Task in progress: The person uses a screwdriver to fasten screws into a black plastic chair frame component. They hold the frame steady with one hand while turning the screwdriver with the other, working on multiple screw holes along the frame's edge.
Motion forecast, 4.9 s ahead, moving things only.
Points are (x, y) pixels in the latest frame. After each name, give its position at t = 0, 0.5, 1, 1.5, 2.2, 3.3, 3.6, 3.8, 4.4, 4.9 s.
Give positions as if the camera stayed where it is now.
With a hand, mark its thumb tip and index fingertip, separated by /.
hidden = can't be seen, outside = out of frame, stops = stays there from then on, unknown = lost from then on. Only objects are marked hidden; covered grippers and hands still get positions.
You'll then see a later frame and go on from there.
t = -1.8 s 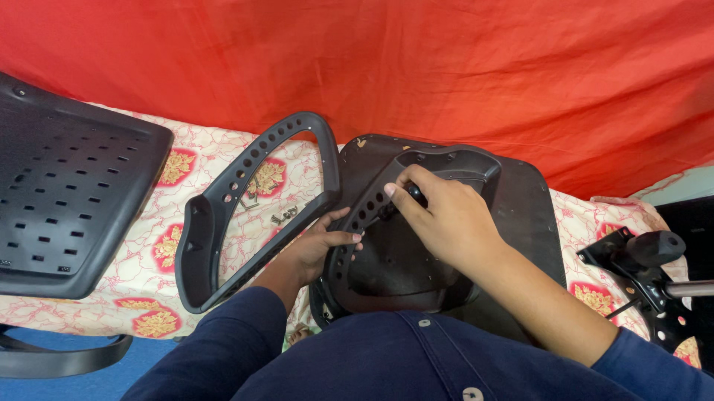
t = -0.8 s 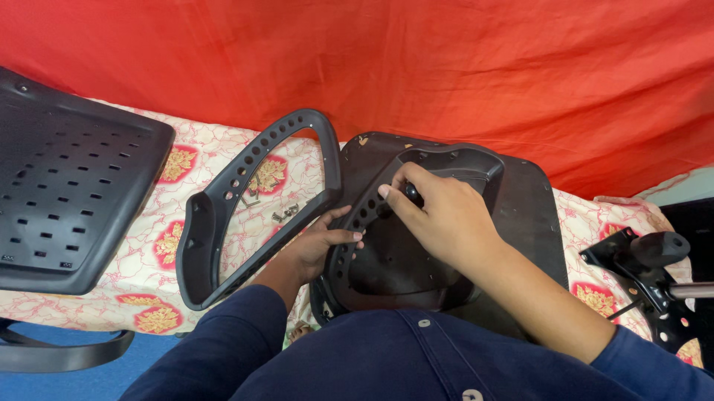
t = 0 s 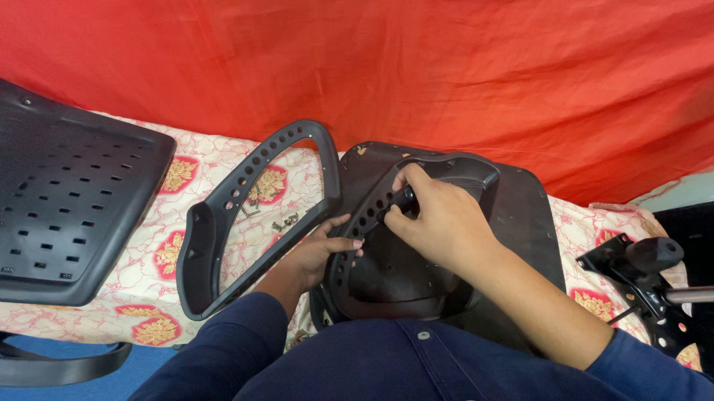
right hand: (390, 211)/(404, 192) (389, 218)/(402, 192) (383, 214)/(396, 192) (381, 208)/(404, 184) (384, 211)/(394, 187) (378, 214)/(393, 188) (375, 205)/(394, 203) (376, 213)/(395, 193) (378, 218)/(392, 194) (377, 209)/(388, 200)

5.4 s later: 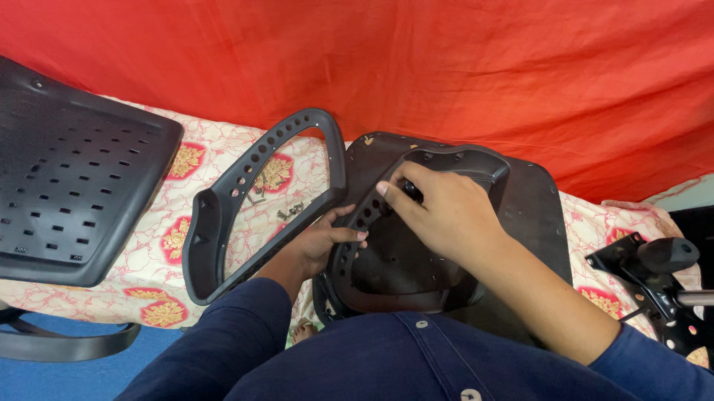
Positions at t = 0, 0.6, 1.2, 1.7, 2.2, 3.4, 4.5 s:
black-handled screwdriver: (406, 192) (405, 194) (402, 195) (406, 194) (401, 181) (422, 196) (418, 193)
right hand: (386, 191)/(399, 189) (385, 191)/(390, 188) (385, 194)/(391, 190) (384, 194)/(406, 191) (386, 188)/(400, 163) (408, 193)/(412, 189) (408, 201)/(411, 189)

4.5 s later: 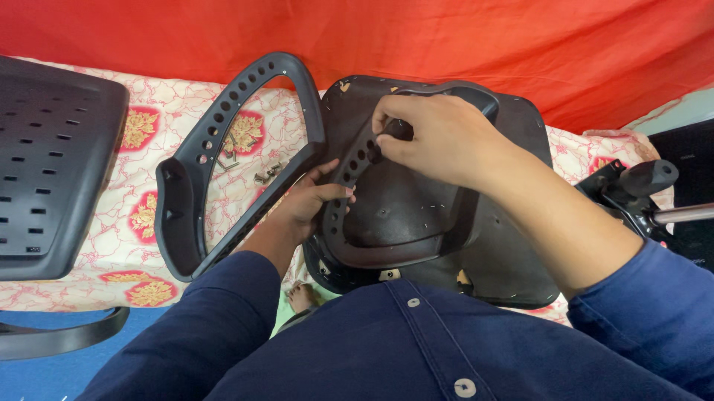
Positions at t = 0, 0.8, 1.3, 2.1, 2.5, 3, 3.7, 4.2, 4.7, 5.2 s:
black-handled screwdriver: (392, 134) (393, 140) (383, 139) (374, 134) (360, 139) (364, 155) (418, 159) (438, 188) (431, 181) (425, 172)
right hand: (381, 144)/(385, 130) (389, 135)/(399, 129) (374, 130)/(383, 124) (374, 92)/(356, 105) (371, 95)/(357, 130) (364, 117)/(351, 156) (407, 140)/(422, 141) (433, 186)/(451, 178) (437, 172)/(449, 171) (425, 159)/(443, 164)

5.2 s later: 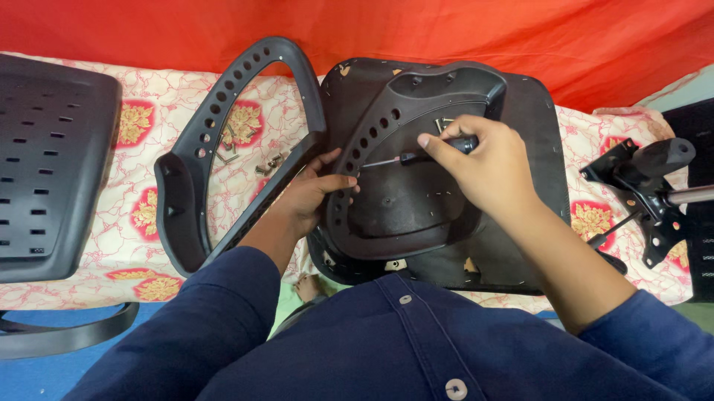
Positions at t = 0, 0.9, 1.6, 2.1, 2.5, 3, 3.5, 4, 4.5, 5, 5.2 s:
black-handled screwdriver: (424, 154) (391, 109) (389, 118) (386, 122) (387, 124) (388, 128) stops
right hand: (424, 140)/(442, 145) (393, 96)/(415, 90) (391, 108)/(418, 109) (383, 120)/(408, 107) (389, 126)/(400, 92) (388, 130)/(408, 97) (394, 126)/(411, 95) (392, 105)/(418, 122) (395, 114)/(419, 118) (397, 125)/(408, 104) (390, 110)/(416, 112)

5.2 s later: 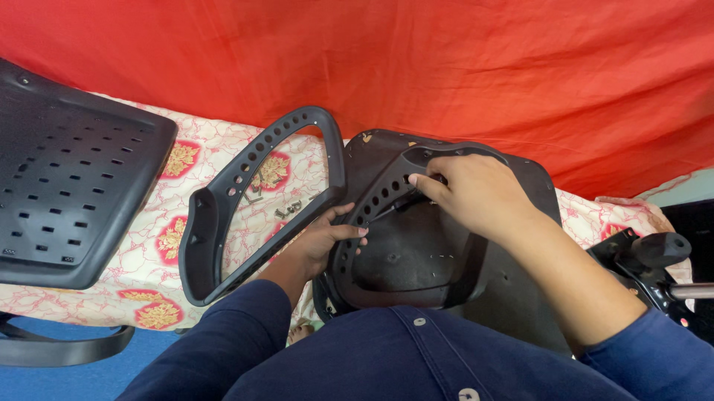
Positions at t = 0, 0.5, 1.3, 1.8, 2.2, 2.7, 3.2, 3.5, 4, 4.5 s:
right hand: (413, 181)/(434, 185) (410, 186)/(427, 188) (413, 182)/(431, 186) (417, 198)/(420, 183) (399, 183)/(410, 185) (418, 213)/(415, 187) (413, 212)/(421, 193) (415, 213)/(422, 183) (419, 200)/(411, 177) (418, 202)/(421, 186)

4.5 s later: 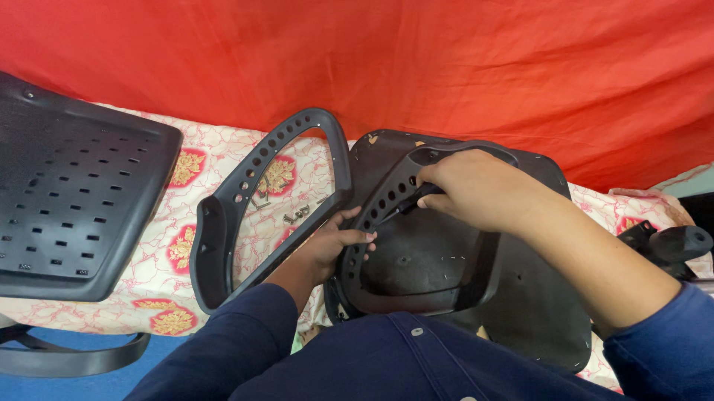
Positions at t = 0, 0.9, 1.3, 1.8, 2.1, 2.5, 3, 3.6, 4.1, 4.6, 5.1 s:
black-handled screwdriver: (413, 200) (415, 199) (404, 190) (403, 191) (403, 201) (409, 197) (405, 191) (408, 199) (464, 227) (479, 235) (481, 241)
left hand: (369, 237)/(358, 212) (369, 233)/(359, 208) (369, 236)/(358, 212) (368, 237)/(360, 213) (370, 236)/(360, 211) (370, 237)/(361, 213) (370, 237)/(359, 212) (370, 237)/(360, 211) (369, 239)/(361, 210) (360, 236)/(368, 228) (356, 238)/(354, 220)
right hand: (422, 208)/(425, 192) (422, 207)/(439, 180) (413, 195)/(415, 175) (402, 201)/(412, 181) (398, 196)/(431, 197) (421, 203)/(437, 174) (406, 194)/(420, 178) (409, 190)/(434, 190) (463, 225)/(476, 208) (474, 229)/(484, 228) (482, 234)/(495, 229)

